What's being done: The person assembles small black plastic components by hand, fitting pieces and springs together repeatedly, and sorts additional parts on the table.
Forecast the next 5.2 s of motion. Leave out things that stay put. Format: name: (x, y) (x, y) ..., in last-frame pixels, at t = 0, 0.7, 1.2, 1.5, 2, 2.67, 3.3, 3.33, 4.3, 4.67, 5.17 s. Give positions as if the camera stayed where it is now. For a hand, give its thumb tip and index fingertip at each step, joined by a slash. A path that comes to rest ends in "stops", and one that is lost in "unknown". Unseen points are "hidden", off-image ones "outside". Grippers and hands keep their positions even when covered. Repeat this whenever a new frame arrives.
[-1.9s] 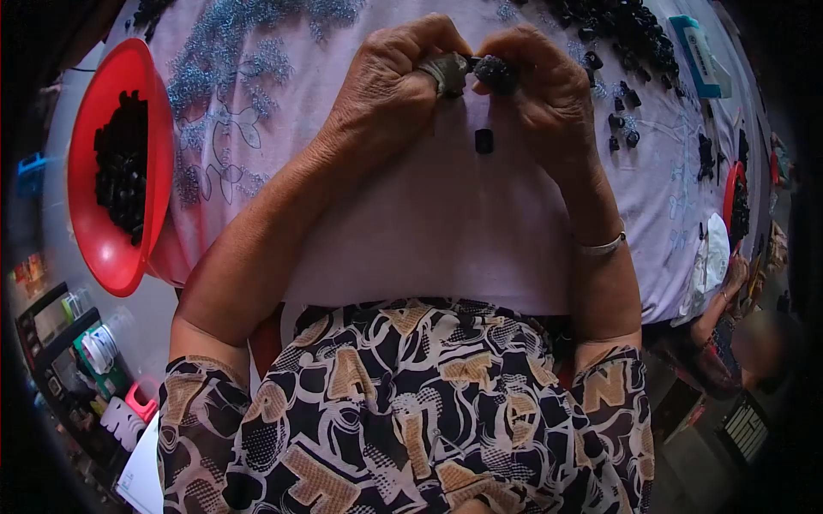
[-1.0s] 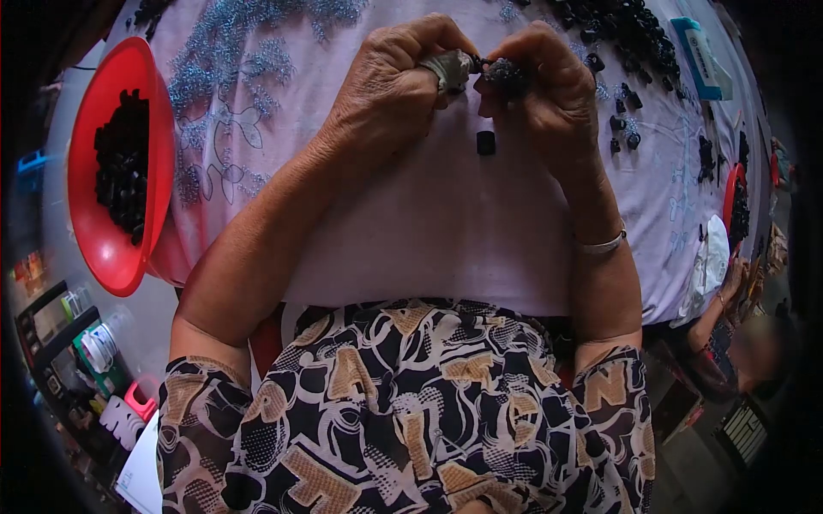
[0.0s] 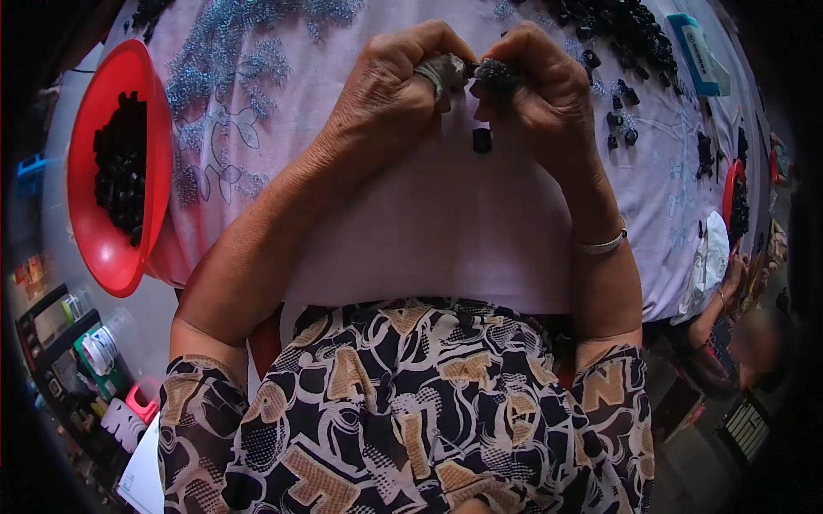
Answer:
left hand: (444, 73)/(467, 78) (444, 68)/(465, 74) (446, 72)/(467, 83) (452, 76)/(471, 85) (446, 77)/(460, 70) (444, 68)/(468, 72) (446, 68)/(464, 79) (445, 68)/(464, 79) (443, 79)/(459, 82) (434, 81)/(463, 79) (422, 87)/(451, 88)
right hand: (499, 69)/(486, 63) (492, 68)/(483, 63) (503, 80)/(484, 69) (500, 71)/(485, 65) (487, 69)/(487, 71) (491, 57)/(487, 58) (486, 72)/(480, 66) (487, 72)/(481, 64) (494, 88)/(479, 75) (489, 79)/(479, 70) (483, 81)/(481, 71)

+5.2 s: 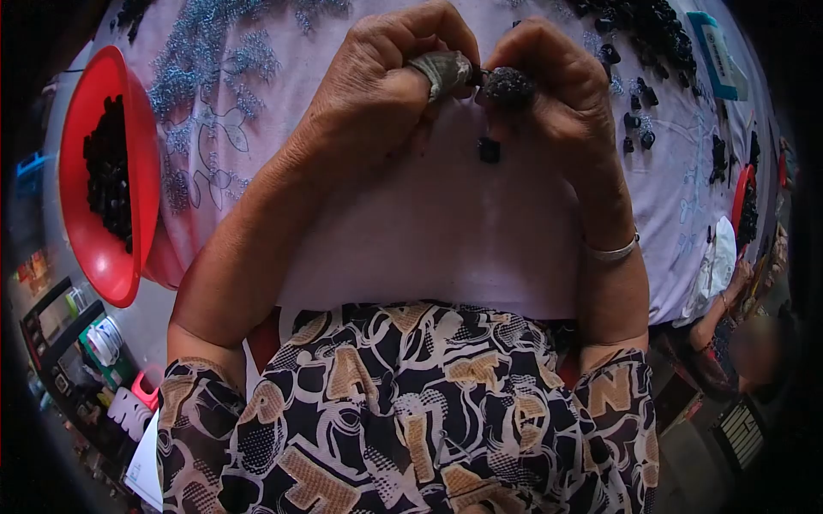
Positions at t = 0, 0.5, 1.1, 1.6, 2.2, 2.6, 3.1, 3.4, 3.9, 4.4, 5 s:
small black plastic clip assembly: (477, 76) (478, 75) (475, 71) (482, 68) (479, 70) (482, 83) (485, 77) (479, 76) (478, 74) (479, 56) (483, 65)
left hand: (425, 83)/(458, 85) (447, 73)/(479, 76) (466, 89)/(498, 94) (460, 84)/(492, 89) (466, 81)/(500, 89) (463, 80)/(496, 87) (467, 79)/(486, 80) (464, 78)/(486, 77) (459, 79)/(476, 77) (457, 66)/(471, 62) (448, 53)/(472, 49)
right hand: (495, 79)/(492, 67) (497, 77)/(493, 66) (495, 71)/(493, 67) (502, 63)/(501, 61) (504, 72)/(494, 68) (501, 79)/(501, 79) (500, 70)/(504, 64) (502, 64)/(497, 58) (508, 65)/(490, 60) (474, 100)/(484, 55) (474, 84)/(490, 55)

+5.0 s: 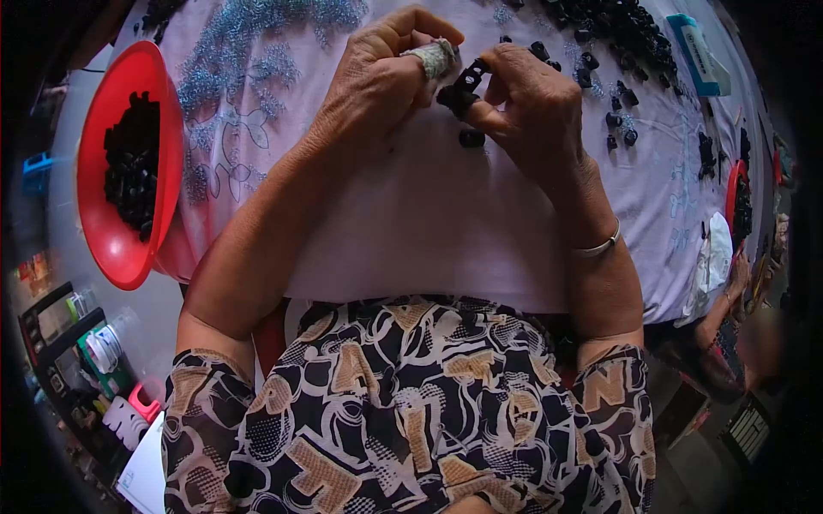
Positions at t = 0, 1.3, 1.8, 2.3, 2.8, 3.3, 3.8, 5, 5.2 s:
small black plastic clip assembly: (473, 75) (474, 89) (483, 78) (480, 85) (480, 87) (494, 74) hidden hidden hidden
left hand: (444, 63)/(463, 60) (455, 81)/(469, 76) (452, 90)/(465, 91) (446, 93)/(475, 89) (456, 85)/(484, 86) (463, 101)/(481, 105) (462, 77)/(473, 98) (458, 52)/(475, 69) (453, 45)/(470, 67)
right hand: (467, 92)/(479, 65) (471, 105)/(480, 75) (466, 112)/(482, 79) (473, 109)/(494, 84) (450, 130)/(502, 92) (463, 99)/(514, 88) (463, 100)/(499, 93) (98, 203)/(92, 180) (190, 277)/(174, 261)

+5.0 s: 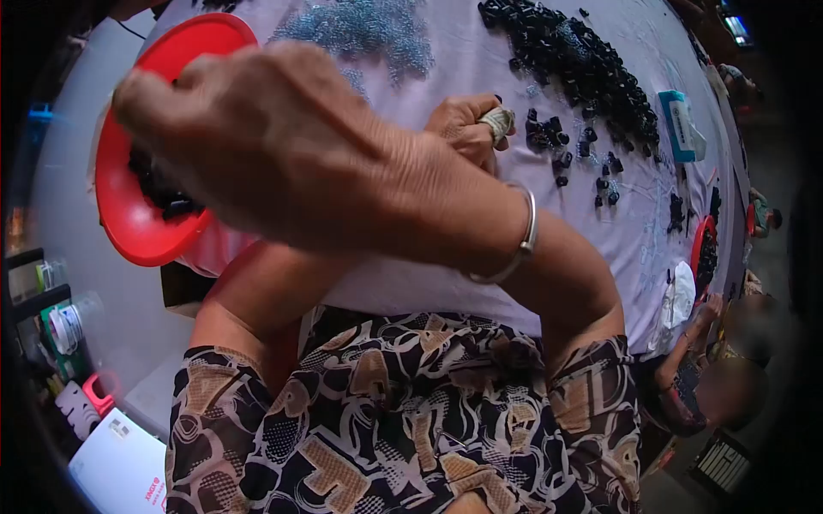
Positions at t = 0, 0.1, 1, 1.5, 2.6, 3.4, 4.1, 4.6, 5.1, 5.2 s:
black plastic clip body: (502, 189) (502, 189) (500, 188) (545, 176) (517, 132) (539, 186) (536, 193) (528, 196) (520, 141) (520, 142)
left hand: (504, 119)/(512, 134) (505, 114)/(512, 133) (487, 85)/(501, 98) (520, 171)/(534, 149) (496, 141)/(526, 125) (525, 188)/(548, 179) (520, 193)/(543, 190) (521, 193)/(538, 191) (505, 145)/(525, 137) (498, 147)/(524, 137)
right hand: (191, 152)/(195, 123) (295, 255)/(287, 236) (514, 195)/(512, 175) (555, 178)/(549, 167) (519, 205)/(518, 201) (578, 191)/(560, 171) (568, 193)/(555, 187) (541, 191)/(544, 196) (601, 166)/(600, 153) (596, 168)/(596, 154)

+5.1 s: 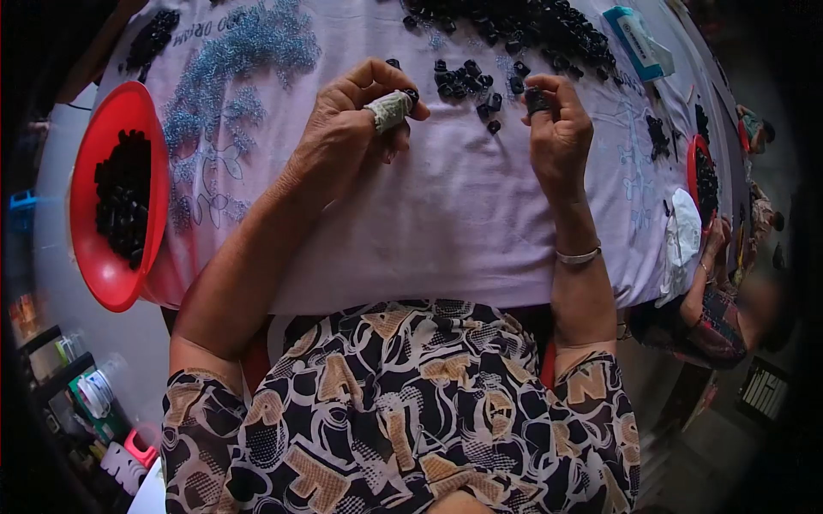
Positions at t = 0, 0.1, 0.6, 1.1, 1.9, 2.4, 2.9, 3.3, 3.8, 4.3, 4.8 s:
black plastic clip body: (411, 96) (412, 98) (422, 108) (421, 108) (424, 112) (433, 125) (442, 130) (445, 131) (444, 128) (443, 132) (444, 136)
left hand: (394, 107)/(411, 90) (388, 111)/(410, 91) (396, 121)/(420, 98) (387, 126)/(422, 101) (409, 119)/(425, 105) (424, 130)/(436, 118) (429, 139)/(445, 124) (441, 142)/(446, 129) (423, 144)/(444, 126) (428, 138)/(445, 132) (424, 140)/(443, 137)
right hand: (537, 98)/(529, 84) (531, 102)/(524, 85) (492, 154)/(477, 140) (501, 145)/(477, 125) (483, 144)/(470, 121) (482, 136)/(469, 116) (476, 128)/(464, 109) (470, 130)/(462, 117) (469, 133)/(461, 115) (468, 129)/(462, 123) (469, 139)/(460, 132)

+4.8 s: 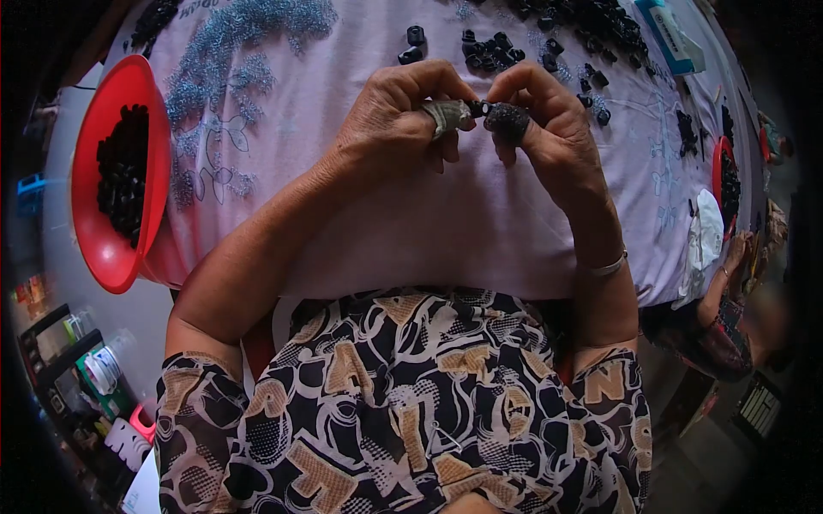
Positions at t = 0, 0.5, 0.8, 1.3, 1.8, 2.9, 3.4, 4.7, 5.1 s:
black plastic clip body: (473, 109) (474, 111) (473, 113) (472, 119) (474, 116) (471, 128) (475, 136) (472, 133) (469, 124)
small black plastic lever piece: (486, 108) (487, 110) (485, 111) (483, 119) (485, 117) (480, 128) (480, 136) (478, 133) (475, 125)
left hand: (451, 113)/(473, 111) (462, 115)/(471, 107) (461, 116)/(469, 111) (438, 124)/(466, 116) (446, 121)/(469, 114) (437, 129)/(460, 125) (441, 127)/(462, 126) (445, 124)/(458, 124) (451, 123)/(466, 123)
right hand: (501, 114)/(492, 106) (499, 117)/(493, 103) (505, 116)/(492, 103) (501, 126)/(490, 113) (504, 126)/(491, 107) (496, 128)/(489, 123) (510, 138)/(490, 126) (495, 134)/(479, 123) (490, 127)/(479, 115)

